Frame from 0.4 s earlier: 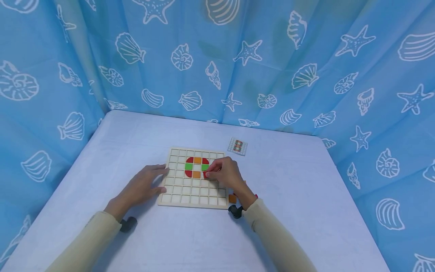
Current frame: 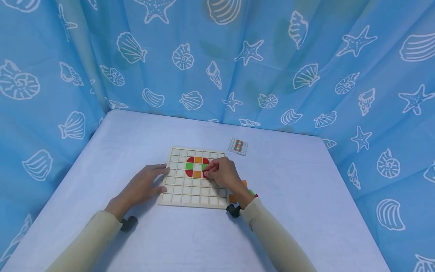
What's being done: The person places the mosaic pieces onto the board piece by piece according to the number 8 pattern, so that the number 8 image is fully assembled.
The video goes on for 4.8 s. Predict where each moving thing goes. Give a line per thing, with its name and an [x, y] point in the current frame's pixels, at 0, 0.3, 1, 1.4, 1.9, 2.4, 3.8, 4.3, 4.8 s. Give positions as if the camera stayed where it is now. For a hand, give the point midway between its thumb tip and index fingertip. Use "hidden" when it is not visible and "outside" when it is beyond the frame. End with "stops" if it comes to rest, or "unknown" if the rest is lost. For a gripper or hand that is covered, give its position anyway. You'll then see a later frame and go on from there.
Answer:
red quarter-circle tile: [243, 190] [243, 190] [243, 190] [243, 190] [243, 190] [243, 190] [237, 185] [213, 183] [194, 182]
right hand: [209, 171] [210, 169] [211, 170] [210, 172] [212, 169] [236, 169] [240, 183] [217, 180] [200, 178]

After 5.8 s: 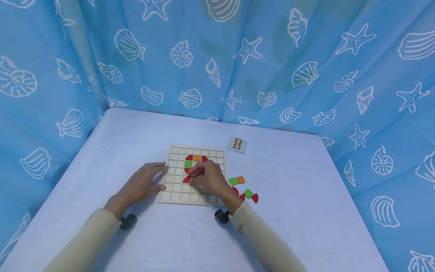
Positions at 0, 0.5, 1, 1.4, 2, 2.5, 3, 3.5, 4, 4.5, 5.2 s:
orange square tile: [241, 180] [241, 180] [241, 179] [240, 179] [230, 174] [203, 177] [195, 180] stops
right hand: [194, 176] [215, 173] [238, 173] [242, 176] [232, 171] [207, 174] [200, 177] [203, 176] [228, 178] [240, 189] [244, 197]

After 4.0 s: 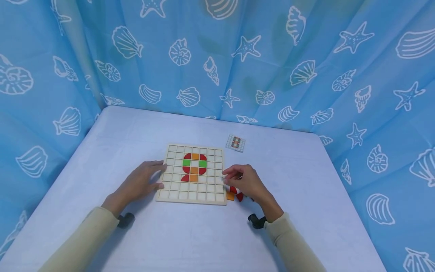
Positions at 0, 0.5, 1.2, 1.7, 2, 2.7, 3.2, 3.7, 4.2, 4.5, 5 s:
red quarter-circle tile: [240, 196] [240, 196] [239, 197] [238, 195] [234, 188] [220, 177] [207, 174] [202, 178] stops
right hand: [226, 176] [238, 187] [242, 195] [242, 193] [237, 187] [224, 176] [212, 175] [208, 176] [208, 174] [221, 168] [236, 172]

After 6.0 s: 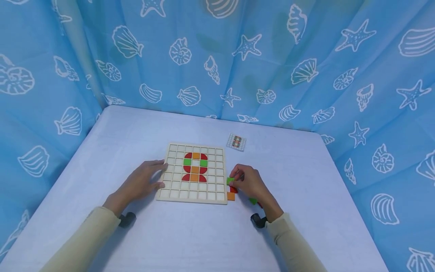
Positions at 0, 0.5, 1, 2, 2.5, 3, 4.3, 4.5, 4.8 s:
green square tile: [230, 181] [214, 179] [193, 184] [185, 185] stops
green square tile: [254, 201] [254, 201] [254, 201] [254, 201] [254, 201] [254, 201] [237, 192] [227, 190] [211, 186]
right hand: [233, 178] [218, 175] [198, 179] [194, 181] [220, 179] [247, 182] [239, 190] [230, 187] [215, 183]

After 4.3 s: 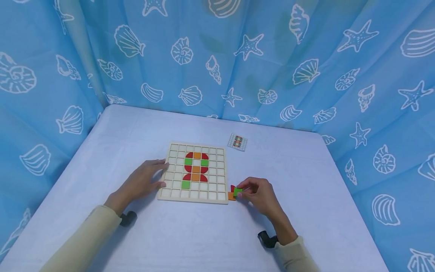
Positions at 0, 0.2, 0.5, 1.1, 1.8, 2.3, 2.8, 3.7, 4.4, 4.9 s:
green square tile: [238, 192] [228, 190] [213, 186] [203, 186] stops
red quarter-circle tile: [232, 188] [232, 188] [232, 188] [232, 188] [232, 188] [233, 186] [231, 187] [228, 184] [210, 180] [194, 186]
right hand: [240, 190] [231, 187] [216, 183] [207, 184] [231, 178] [235, 187] [233, 185] [227, 182] [211, 178] [198, 183]

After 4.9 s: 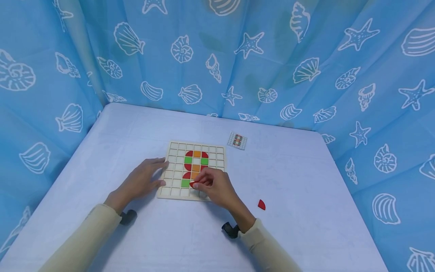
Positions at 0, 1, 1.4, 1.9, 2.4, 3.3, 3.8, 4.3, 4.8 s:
red quarter-circle tile: [194, 184] [185, 192] stops
orange square tile: [232, 195] [232, 195] [232, 195] [232, 195] [231, 191] [200, 190] [193, 193] stops
right hand: [198, 182] [191, 187] [215, 184] [236, 193] [234, 189] [203, 186] [198, 189] [208, 186] [239, 188]

